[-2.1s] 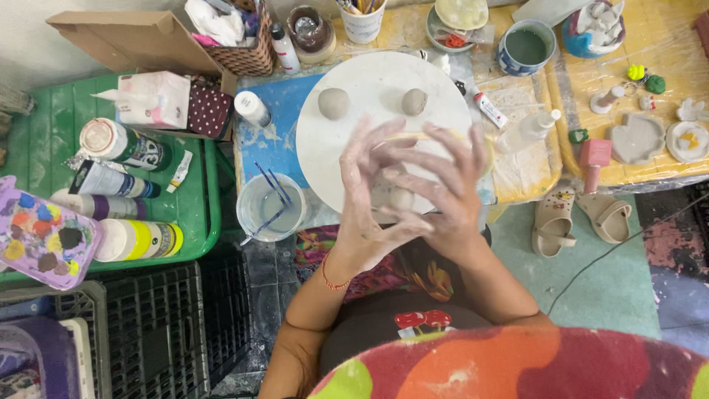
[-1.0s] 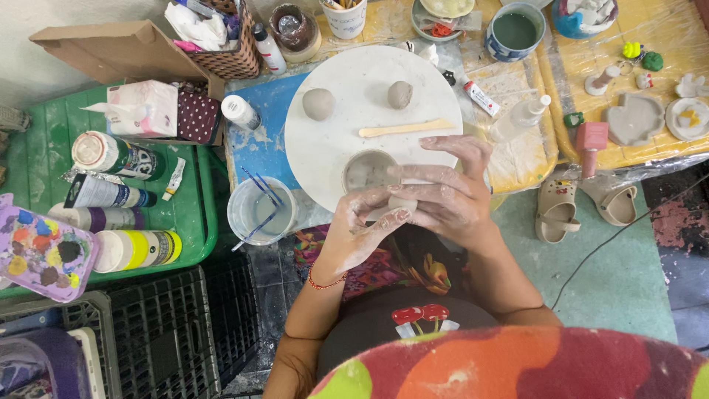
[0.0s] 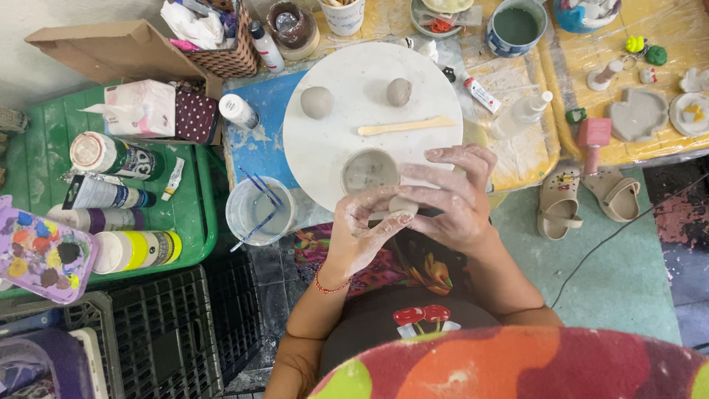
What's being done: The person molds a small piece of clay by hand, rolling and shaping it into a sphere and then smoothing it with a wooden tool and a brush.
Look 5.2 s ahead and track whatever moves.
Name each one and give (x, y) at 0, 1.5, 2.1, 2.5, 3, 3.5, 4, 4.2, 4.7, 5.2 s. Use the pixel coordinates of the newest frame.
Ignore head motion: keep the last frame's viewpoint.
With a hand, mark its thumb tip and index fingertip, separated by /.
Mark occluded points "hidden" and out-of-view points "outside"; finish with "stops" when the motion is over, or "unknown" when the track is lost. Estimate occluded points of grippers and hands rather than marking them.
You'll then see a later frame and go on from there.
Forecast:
small gray clay lump: (403, 206) hidden hidden (417, 219) (400, 226) (398, 220) (402, 214) (402, 211) (402, 202) hidden
left hand: (408, 218)/(404, 192) (431, 228)/(434, 183) (358, 254)/(373, 152) (388, 271)/(413, 162) (333, 318)/(356, 147) (342, 306)/(352, 210) (381, 228)/(346, 135) (422, 166)/(422, 112) (349, 159)/(392, 80) (377, 227)/(385, 134)
right hand: (390, 212)/(407, 189) (434, 225)/(415, 130) (410, 240)/(395, 139) (438, 246)/(425, 123) (396, 211)/(414, 126) (383, 185)/(430, 110) (399, 210)/(443, 122) (422, 221)/(460, 123) (381, 214)/(403, 182) (390, 226)/(402, 113)

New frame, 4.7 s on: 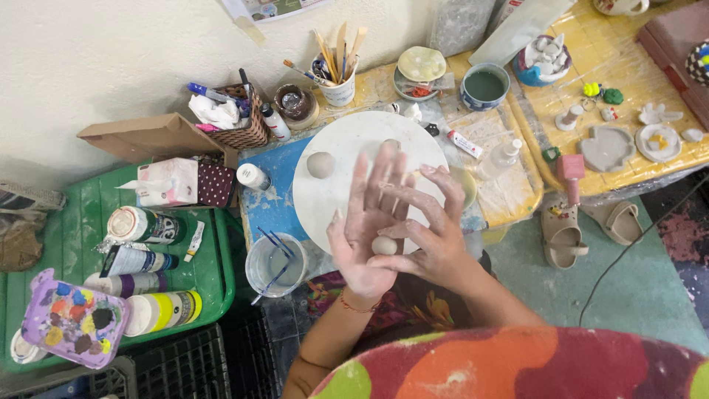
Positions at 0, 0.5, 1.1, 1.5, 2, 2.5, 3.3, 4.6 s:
left hand: (336, 212)/(365, 152) (361, 265)/(364, 191) (356, 299)/(360, 206) (344, 284)/(354, 189) (372, 255)/(378, 177) (340, 256)/(327, 183) (336, 222)/(349, 177) (336, 231)/(363, 173)
right hand: (371, 259)/(387, 230) (371, 264)/(374, 175) (371, 183)/(435, 133) (376, 228)/(419, 146) (367, 224)/(398, 155) (353, 237)/(359, 153) (366, 184)/(373, 129) (376, 269)/(378, 237)

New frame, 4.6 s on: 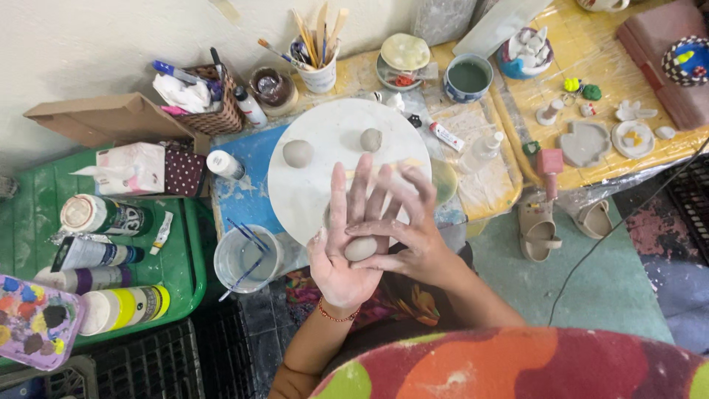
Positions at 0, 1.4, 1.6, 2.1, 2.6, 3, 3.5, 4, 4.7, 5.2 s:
small gray clay lump: (360, 248) (406, 250) (403, 252) (400, 254) (395, 256) (391, 257) hidden hidden hidden hidden
left hand: (314, 228)/(341, 164) (390, 253)/(411, 248) (392, 259)/(409, 245) (402, 266)/(408, 251) (408, 273)/(406, 263) (374, 243)/(385, 195) (360, 289)/(348, 211) (383, 337)/(344, 264) (375, 337)/(346, 250) (368, 279)/(337, 206)
right hand: (358, 263)/(359, 231) (381, 263)/(383, 238) (380, 264)/(382, 239) (380, 267)/(383, 243) (389, 272)/(383, 252) (374, 266)/(372, 230) (378, 296)/(336, 213) (354, 283)/(388, 194) (396, 284)/(377, 194) (360, 275)/(367, 188)

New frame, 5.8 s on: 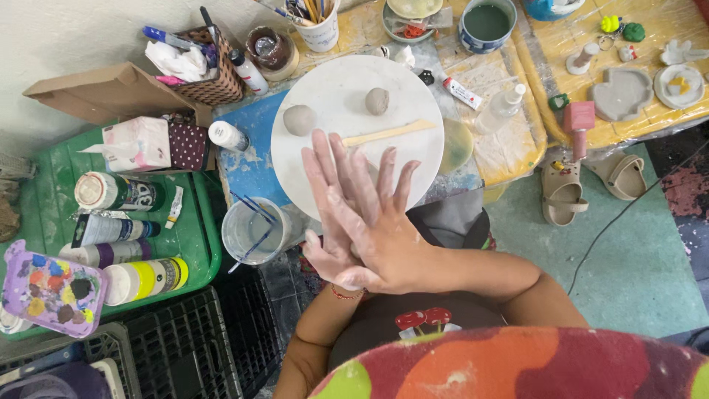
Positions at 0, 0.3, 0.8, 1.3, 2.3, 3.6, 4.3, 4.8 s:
small gray clay lump: hidden hidden (367, 251) (415, 256) (401, 246) (407, 254) (404, 271) (405, 266)
left hand: (337, 235)/(349, 154) (347, 219)/(356, 161) (306, 212)/(350, 153) (425, 258)/(449, 230) (420, 257)/(428, 243) (408, 270)/(405, 247) (412, 284)/(407, 251) (416, 273)/(404, 252)
right hand: (339, 272)/(337, 182) (374, 245)/(390, 155) (371, 269)/(371, 234) (398, 269)/(414, 243) (391, 254)/(391, 234) (393, 262)/(399, 242) (395, 267)/(402, 257) (406, 272)/(402, 247)

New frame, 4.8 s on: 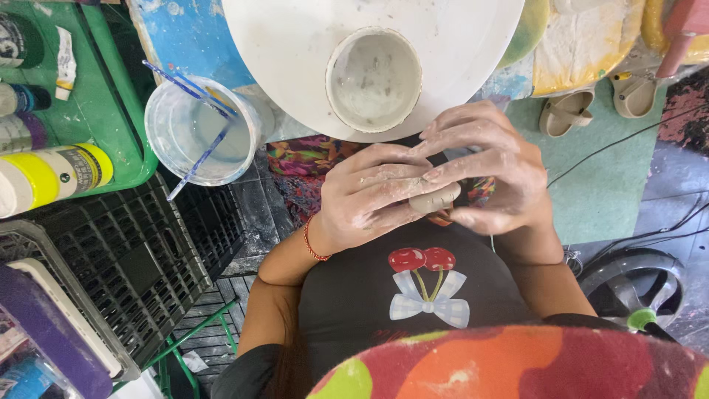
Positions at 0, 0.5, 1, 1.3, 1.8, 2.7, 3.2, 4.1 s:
small gray clay lump: (434, 198) (441, 196) (435, 204) (443, 205) (441, 197) (441, 195) (441, 191) (432, 153)
left hand: (443, 204)/(438, 179) (443, 203)/(439, 174) (450, 204)/(446, 179) (446, 198)/(445, 182) (433, 203)/(437, 183) (434, 194)/(439, 184) (436, 190)/(435, 182) (429, 169)/(441, 139)
right hand: (437, 211)/(437, 171) (451, 201)/(435, 164) (459, 198)/(449, 176) (465, 195)/(457, 176) (457, 221)/(444, 176) (420, 218)/(436, 182) (428, 214)/(432, 178) (444, 22)/outside

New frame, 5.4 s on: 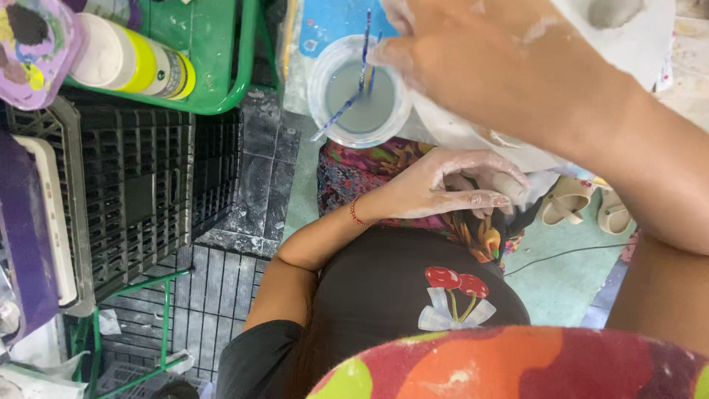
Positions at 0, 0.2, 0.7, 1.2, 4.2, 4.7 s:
small gray clay lump: (504, 184) (506, 179) (500, 180) (500, 181) outside (547, 129)
thin yellow paintbrush: hidden hidden (357, 84) (416, 53) hidden (642, 119)
thin blue paintbrush: (374, 61) (367, 77) (329, 87) stops
left hand: (494, 202)/(515, 181) (494, 197)/(516, 176) (493, 199)/(517, 177) (491, 201)/(516, 180) (580, 15)/outside (580, 137)/(585, 98)
right hand: (398, 69)/(404, 57) (377, 62)/(369, 48) (347, 68)/(339, 42) (473, 45)/(479, 20) unknown

